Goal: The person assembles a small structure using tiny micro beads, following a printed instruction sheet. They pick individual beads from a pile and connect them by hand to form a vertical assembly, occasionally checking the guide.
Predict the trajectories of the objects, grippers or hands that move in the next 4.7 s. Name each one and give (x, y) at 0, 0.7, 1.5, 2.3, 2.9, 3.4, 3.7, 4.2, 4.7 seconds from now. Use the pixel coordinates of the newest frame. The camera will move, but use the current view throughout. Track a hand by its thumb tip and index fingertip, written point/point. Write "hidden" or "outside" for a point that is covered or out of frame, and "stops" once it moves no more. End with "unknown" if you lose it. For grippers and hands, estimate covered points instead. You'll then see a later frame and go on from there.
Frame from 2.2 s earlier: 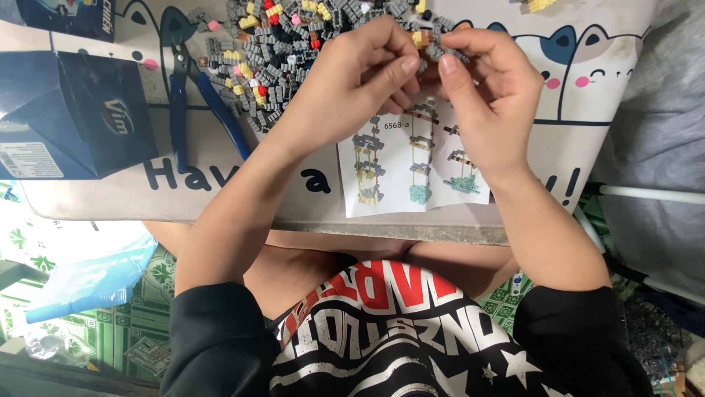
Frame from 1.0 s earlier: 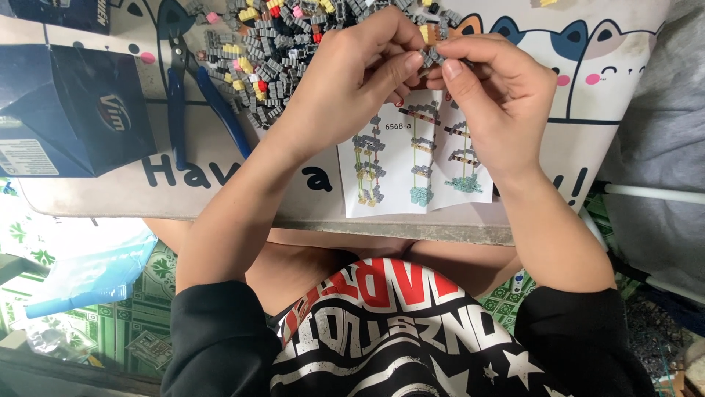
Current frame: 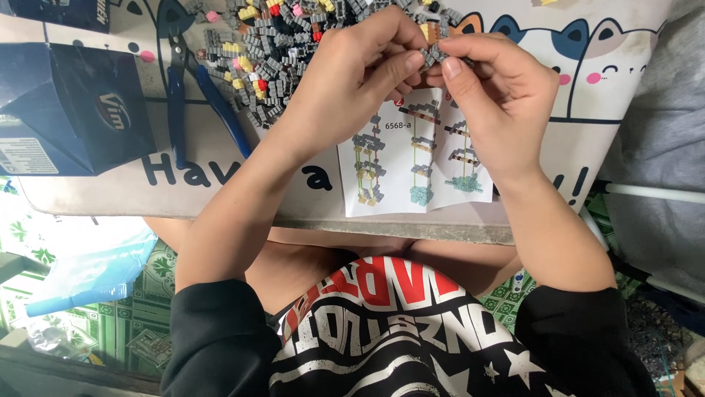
grey micro-block assembly: (434, 55) (435, 55) (436, 56) (440, 58) (442, 59) (452, 58) (462, 56) (474, 53) (485, 37)
left hand: (418, 62)/(418, 57) (422, 62)/(418, 58) (423, 61)/(419, 58) (423, 64)/(417, 63) (425, 63)/(419, 63) (429, 61)/(425, 62) (425, 50)/(434, 37) (379, 9)/(379, 22) (398, 61)/(400, 42)
right hand: (444, 67)/(444, 48) (443, 68)/(445, 49) (443, 69)/(445, 50) (445, 71)/(446, 49) (445, 72)/(448, 49) (448, 68)/(449, 44) (450, 67)/(460, 40) (461, 64)/(483, 35) (468, 51)/(491, 20)

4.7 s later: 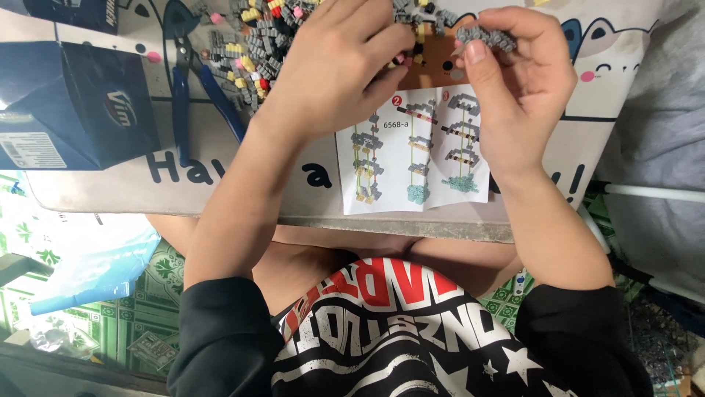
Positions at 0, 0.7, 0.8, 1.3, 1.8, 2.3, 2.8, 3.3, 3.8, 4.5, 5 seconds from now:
grey micro-block assembly: (485, 37) (479, 41) (473, 43) (456, 45) (463, 52) (465, 52) stops
left hand: (400, 62)/(401, 43) (410, 49)/(408, 40) (415, 41)/(411, 33) (429, 51)/(434, 31) (429, 59)/(434, 45) (425, 57)/(431, 47) (423, 57)/(434, 46) (427, 55)/(435, 39) (427, 61)/(436, 48) (422, 59)/(437, 55) (420, 65)/(436, 56)
right hand: (468, 52)/(491, 21) (462, 51)/(478, 27) (460, 53)/(473, 28) (453, 58)/(454, 33) (453, 64)/(467, 25) (453, 65)/(465, 34) (452, 67)/(459, 39) (451, 68)/(459, 36) (445, 72)/(459, 40) (446, 71)/(458, 37) (446, 73)/(452, 42)

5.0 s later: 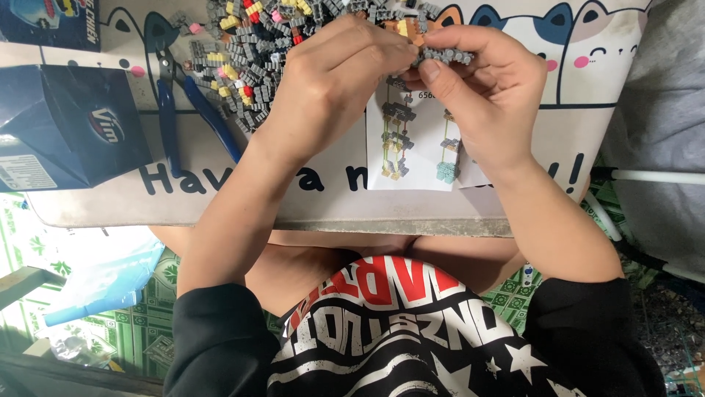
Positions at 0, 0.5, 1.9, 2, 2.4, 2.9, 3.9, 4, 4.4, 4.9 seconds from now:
grey micro-block assembly: (445, 55) (466, 34) (468, 27) (477, 21) (497, 9) (482, 14) (454, 12) (453, 14) (442, 25) (438, 29)
grey micro block: hidden hidden hidden hidden hidden hidden (420, 17) (426, 21) (430, 27) (428, 32)
left hand: (396, 68)/(410, 58) (387, 41)/(404, 18) (390, 53)/(395, 38) (392, 61)/(397, 42) (404, 54)/(406, 30) (394, 17)/(394, 10) (415, 25)/(414, 16) (419, 33)/(422, 15) (418, 33)/(427, 18) (422, 38)/(421, 30)
right hand: (426, 73)/(430, 41) (456, 47)/(470, 22) (456, 39)/(465, 13) (470, 30)/(478, 6) (498, 20)/(508, 0) (484, 23)/(490, 5) (468, 32)/(475, 9) (464, 35)/(474, 14) (449, 49)/(464, 32) (444, 51)/(466, 22)

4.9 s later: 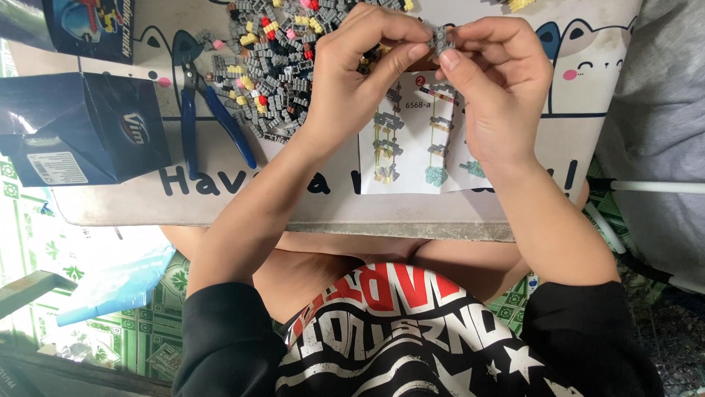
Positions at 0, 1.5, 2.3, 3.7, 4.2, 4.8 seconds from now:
left hand: (426, 49)/(426, 42) (427, 53)/(427, 44) (426, 55)/(429, 41) (424, 60)/(425, 35) (424, 58)/(430, 32) (385, 64)/(394, 45)
right hand: (447, 62)/(467, 35) (449, 61)/(473, 36) (448, 63)/(472, 38) (439, 75)/(462, 57) (446, 65)/(464, 37) (449, 57)/(446, 33)

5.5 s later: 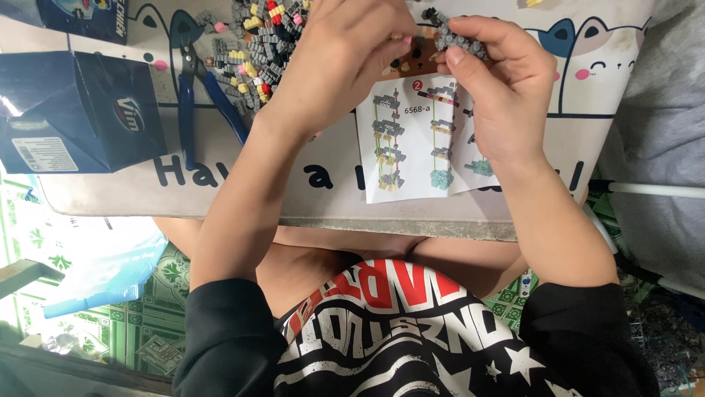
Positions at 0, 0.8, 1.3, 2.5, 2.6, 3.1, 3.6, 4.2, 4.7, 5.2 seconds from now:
grey micro-block assembly: (459, 43) (452, 47) (450, 49) (448, 52) (448, 52) (447, 56) (447, 56) (456, 52) (450, 54) (473, 41)
pink micro block: (413, 54) (434, 53) (433, 55) (432, 56) (432, 56) hidden hidden (438, 56) (432, 58) (449, 49)
left hand: (407, 42)/(408, 36) (427, 60)/(424, 61) (428, 64)/(418, 63) (428, 66)/(418, 65) (428, 65)/(419, 64) (430, 69)/(418, 66) (430, 65)/(420, 65) (435, 70)/(434, 62) (435, 67)/(429, 59) unknown
right hand: (452, 59)/(456, 27) (452, 67)/(463, 30) (449, 71)/(461, 38) (450, 73)/(460, 44) (449, 75)/(459, 46) (446, 74)/(454, 48) (447, 76)/(455, 52) (454, 72)/(463, 44) (450, 75)/(460, 52) (471, 55)/(476, 30)

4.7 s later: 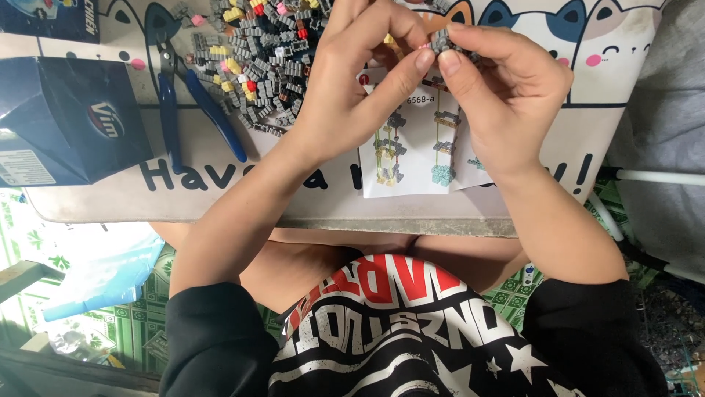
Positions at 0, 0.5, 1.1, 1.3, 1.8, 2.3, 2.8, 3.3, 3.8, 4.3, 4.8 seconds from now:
grey micro-block assembly: (446, 42) (472, 25) (490, 15) (478, 30) (475, 13) (465, 24) (479, 14) (489, 15) (481, 27) (475, 29) (472, 33)
pink micro block: (425, 47) (445, 36) (458, 26) (443, 40) (439, 38) (432, 46) (443, 36) hidden hidden hidden hidden
right hand: (447, 63)/(457, 38) (469, 42)/(475, 13) (471, 32)/outside (450, 46)/outside (447, 47)/outside (438, 53)/outside (451, 44)/outside (466, 41)/outside (460, 50)/(488, 3) (455, 52)/(480, 9) (452, 51)/(477, 15)

